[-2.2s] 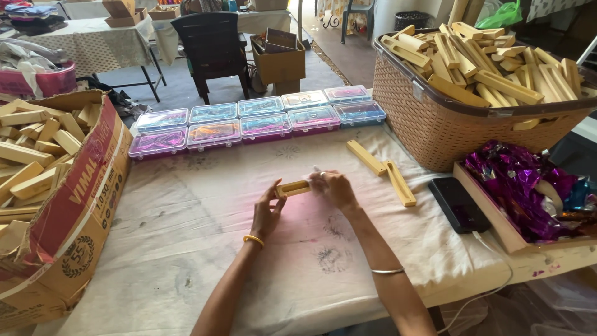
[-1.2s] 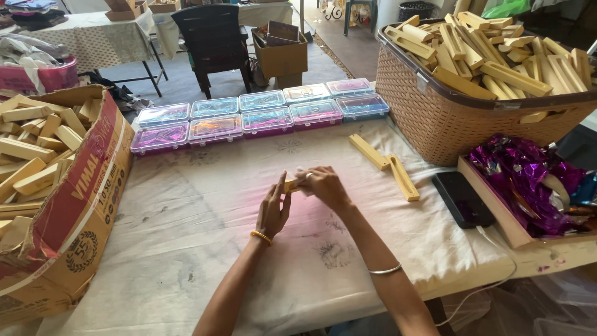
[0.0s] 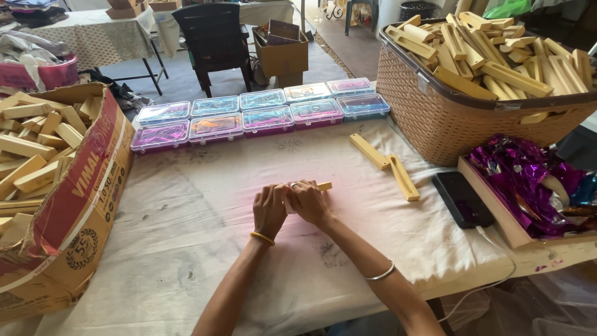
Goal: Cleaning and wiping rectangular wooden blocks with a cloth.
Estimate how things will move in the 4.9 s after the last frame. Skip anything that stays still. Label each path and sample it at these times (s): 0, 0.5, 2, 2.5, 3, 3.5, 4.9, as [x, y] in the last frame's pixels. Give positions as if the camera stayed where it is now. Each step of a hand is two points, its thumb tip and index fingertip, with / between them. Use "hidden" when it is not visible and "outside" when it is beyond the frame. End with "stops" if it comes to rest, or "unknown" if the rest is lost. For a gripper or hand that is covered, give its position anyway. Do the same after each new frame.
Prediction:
rectangular wooden block: [307, 189] [293, 190] [301, 193] [299, 196] [294, 190] [287, 194] [294, 204]
small white cloth: [290, 203] [305, 193] [316, 186] [310, 198] [306, 189] [304, 191] [297, 206]
left hand: [289, 193]/[285, 187] [278, 186]/[271, 176] [292, 199]/[294, 201] [286, 192]/[289, 186] [285, 194]/[281, 189] [275, 207]/[280, 198] [289, 201]/[285, 195]
right hand: [286, 187]/[293, 197] [293, 205]/[302, 184] [302, 183]/[303, 180] [299, 219]/[301, 210] [309, 183]/[306, 176] [305, 185]/[305, 180] [286, 214]/[293, 197]

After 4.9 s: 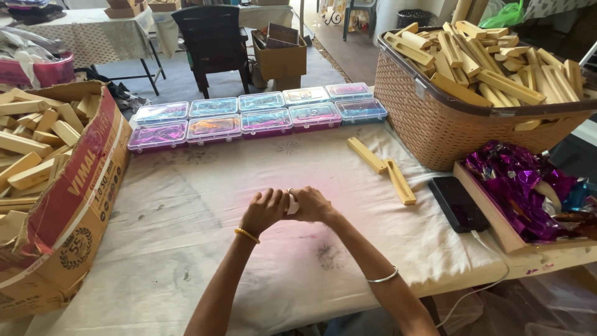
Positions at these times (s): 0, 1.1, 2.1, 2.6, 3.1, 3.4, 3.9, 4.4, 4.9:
rectangular wooden block: [289, 203] [291, 198] [283, 172] [271, 181] [283, 180] [295, 199] [317, 191] [308, 193] [307, 194]
small white cloth: [292, 205] [299, 201] [305, 187] [295, 187] [327, 170] [303, 179] [328, 169] [324, 171] [329, 168]
left hand: [285, 200]/[281, 194] [275, 190]/[275, 190] [274, 190]/[258, 179] [281, 183]/[285, 184] [282, 183]/[285, 187] [298, 201]/[297, 200] [310, 204]/[316, 211] [309, 206]/[296, 195] [308, 205]/[296, 194]
right hand: [281, 213]/[288, 196] [292, 219]/[294, 207] [293, 188]/[299, 175] [292, 177]/[292, 176] [337, 159]/[325, 156] [290, 172]/[289, 174] [339, 154]/[326, 161] [319, 159]/[325, 162] [311, 163]/[334, 150]

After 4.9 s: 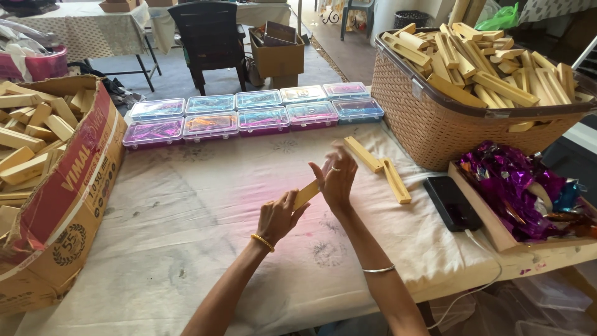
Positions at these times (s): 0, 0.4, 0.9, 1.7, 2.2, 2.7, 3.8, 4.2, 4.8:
rectangular wooden block: [307, 193] [296, 191] [290, 187] [292, 196] stops
small white cloth: [329, 167] [316, 187] [301, 187] [297, 188] [307, 198] [305, 189] [303, 190] [300, 191] [301, 195]
left hand: [308, 204]/[297, 193] [287, 187]/[287, 198] [273, 183]/[277, 195] [277, 182]/[278, 201] [293, 201]/[290, 191] [288, 200]/[285, 188] [286, 199]/[287, 182] [283, 194]/[280, 184] [277, 195]/[286, 185]
right hand: [311, 163]/[334, 150] [306, 171]/[303, 171] [297, 181]/[302, 174] [294, 200]/[296, 192] [299, 209]/[304, 192] [308, 183]/[307, 178] [308, 188]/[305, 177] [305, 189]/[303, 180] [297, 196]/[298, 184]

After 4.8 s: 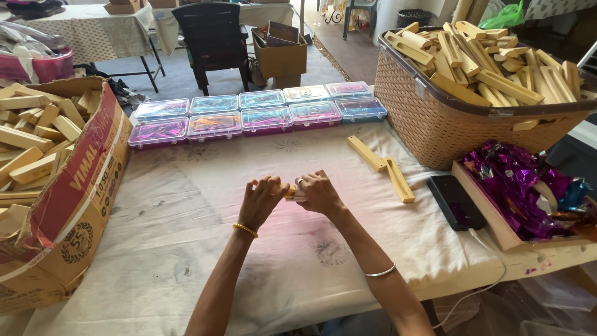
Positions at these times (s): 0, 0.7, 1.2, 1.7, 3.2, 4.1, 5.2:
left hand: [276, 192]/[286, 183] [275, 191]/[282, 181] [286, 197]/[282, 186] [290, 201]/[284, 185] [275, 194]/[271, 191] [272, 200]/[267, 195] [269, 199]/[263, 194]
right hand: [296, 194]/[298, 181] [296, 199]/[300, 189] [305, 188]/[301, 178] [304, 187]/[302, 180] [300, 191]/[295, 184] [309, 189]/[305, 183] [312, 185]/[309, 182]

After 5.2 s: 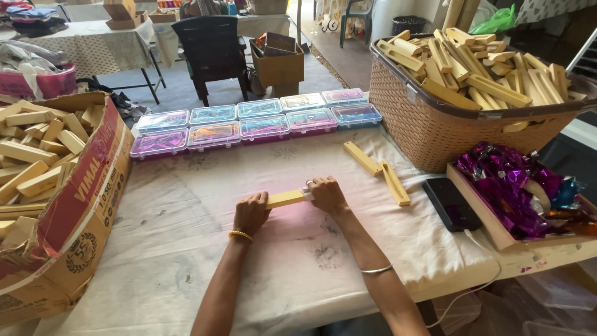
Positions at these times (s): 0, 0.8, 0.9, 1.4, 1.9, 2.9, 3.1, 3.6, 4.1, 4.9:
rectangular wooden block: [288, 198] [304, 198] [305, 200] [307, 201] [309, 198] [285, 197] [284, 195] [295, 196] stops
small white cloth: [307, 193] [291, 201] [288, 202] [288, 201] [292, 199] [301, 197] [301, 191] [314, 182] [325, 174] [285, 201]
left hand: [270, 203]/[264, 199] [282, 205]/[275, 203] [281, 205]/[275, 202] [283, 207]/[280, 201] [282, 203]/[279, 204] [263, 198]/[263, 193] [268, 196]/[265, 193] [276, 201]/[274, 199] [292, 205]/[283, 207] [277, 190]/[277, 201]
right hand: [312, 188]/[309, 186] [296, 192]/[296, 192] [294, 193]/[293, 193] [292, 195]/[291, 194] [295, 193]/[294, 192] [290, 211]/[292, 186] [290, 203]/[296, 184] [309, 167]/[312, 183] [316, 165]/[317, 176] [284, 196]/[280, 187]

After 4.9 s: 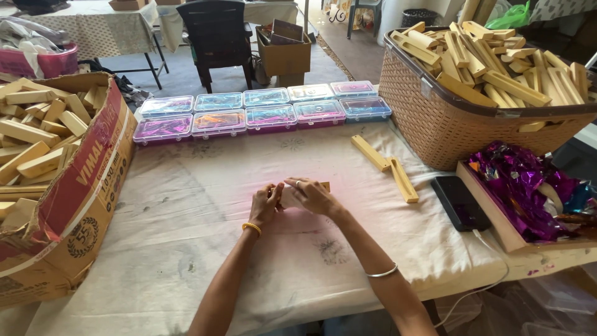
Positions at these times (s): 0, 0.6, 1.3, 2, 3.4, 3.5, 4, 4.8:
small white cloth: [290, 195] [289, 186] [290, 189] [288, 187] [286, 190] [290, 183] [284, 189] [297, 180]
left hand: [283, 184]/[281, 195] [279, 183]/[280, 188] [283, 187]/[278, 188] [281, 183]/[282, 186] [281, 185]/[280, 193] [280, 184]/[280, 190] [279, 183]/[281, 194] [292, 193]/[282, 173]
right hand: [289, 190]/[286, 181] [287, 194]/[288, 180] [287, 196]/[289, 184] [287, 193]/[295, 179] [293, 189]/[289, 181] [298, 188]/[296, 177] [289, 191]/[286, 182] [301, 184]/[302, 171]

